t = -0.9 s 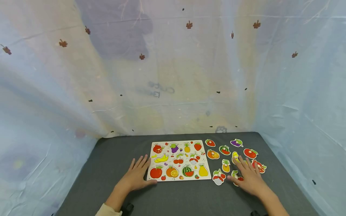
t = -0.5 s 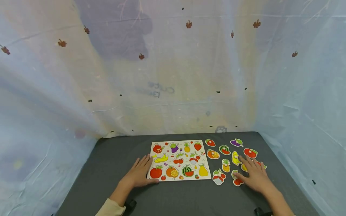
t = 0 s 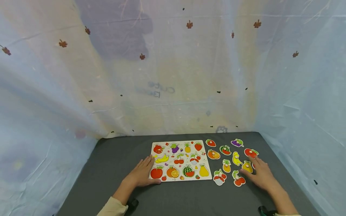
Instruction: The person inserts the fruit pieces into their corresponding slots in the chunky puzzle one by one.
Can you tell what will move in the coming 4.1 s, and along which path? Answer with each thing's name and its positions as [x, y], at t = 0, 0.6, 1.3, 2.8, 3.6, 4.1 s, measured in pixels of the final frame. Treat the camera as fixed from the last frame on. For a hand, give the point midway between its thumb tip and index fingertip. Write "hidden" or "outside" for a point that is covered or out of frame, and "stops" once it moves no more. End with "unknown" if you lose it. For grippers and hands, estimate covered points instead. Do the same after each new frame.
red pomegranate puzzle piece: [260, 166] [260, 166] [258, 165] [226, 154] [205, 154] [194, 153]
right hand: [243, 164] [258, 164] [258, 169] [226, 157] [204, 157] [193, 157]

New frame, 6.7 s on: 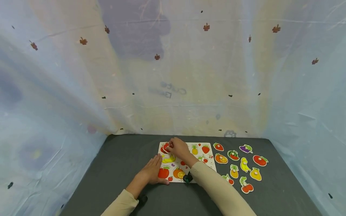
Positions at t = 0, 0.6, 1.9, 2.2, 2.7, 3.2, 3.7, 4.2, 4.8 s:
right hand: [166, 149] [164, 149] [163, 150] [165, 151] [173, 147] [186, 144] [197, 146] [212, 148] [230, 150]

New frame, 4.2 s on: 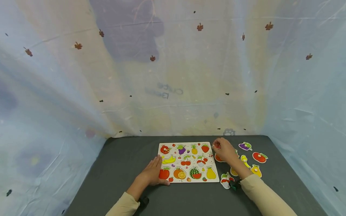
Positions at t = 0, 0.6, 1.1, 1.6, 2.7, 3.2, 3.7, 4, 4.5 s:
purple grapes puzzle piece: [245, 146] [245, 146] [245, 146] [245, 146] [244, 146] [240, 144] [229, 142] [225, 141] [216, 142]
right hand: [211, 147] [229, 148] [241, 147] [247, 146] [246, 148] [242, 146] [230, 144] [225, 144] [216, 144]

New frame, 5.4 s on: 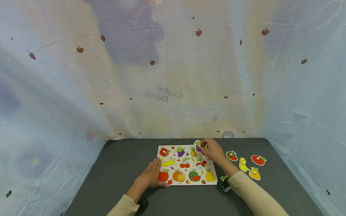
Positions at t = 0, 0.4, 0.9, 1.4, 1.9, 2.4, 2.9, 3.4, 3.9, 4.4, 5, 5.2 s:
purple grapes puzzle piece: [198, 146] [192, 149] [186, 150] [182, 150] stops
right hand: [198, 148] [191, 150] [185, 151] [181, 151] [179, 152] [178, 152] [178, 152] [178, 153] [179, 153] [179, 154] [182, 157] [184, 158]

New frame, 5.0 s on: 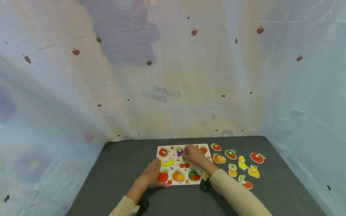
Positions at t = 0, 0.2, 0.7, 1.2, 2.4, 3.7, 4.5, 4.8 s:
yellow pineapple puzzle piece: [232, 170] [232, 170] [232, 170] [232, 170] [232, 170] [232, 170] [223, 164] [217, 161]
right hand: [182, 157] [183, 157] [190, 160] [199, 164] [224, 162] [230, 171] [221, 165] [216, 163]

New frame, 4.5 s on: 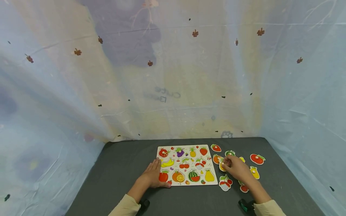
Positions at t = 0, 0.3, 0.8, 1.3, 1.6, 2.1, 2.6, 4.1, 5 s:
yellow pineapple puzzle piece: [223, 164] [217, 162] [210, 159] [202, 156] [199, 154] [196, 151] [193, 151] stops
right hand: [221, 166] [216, 164] [207, 160] [199, 157] [196, 155] [193, 153] stops

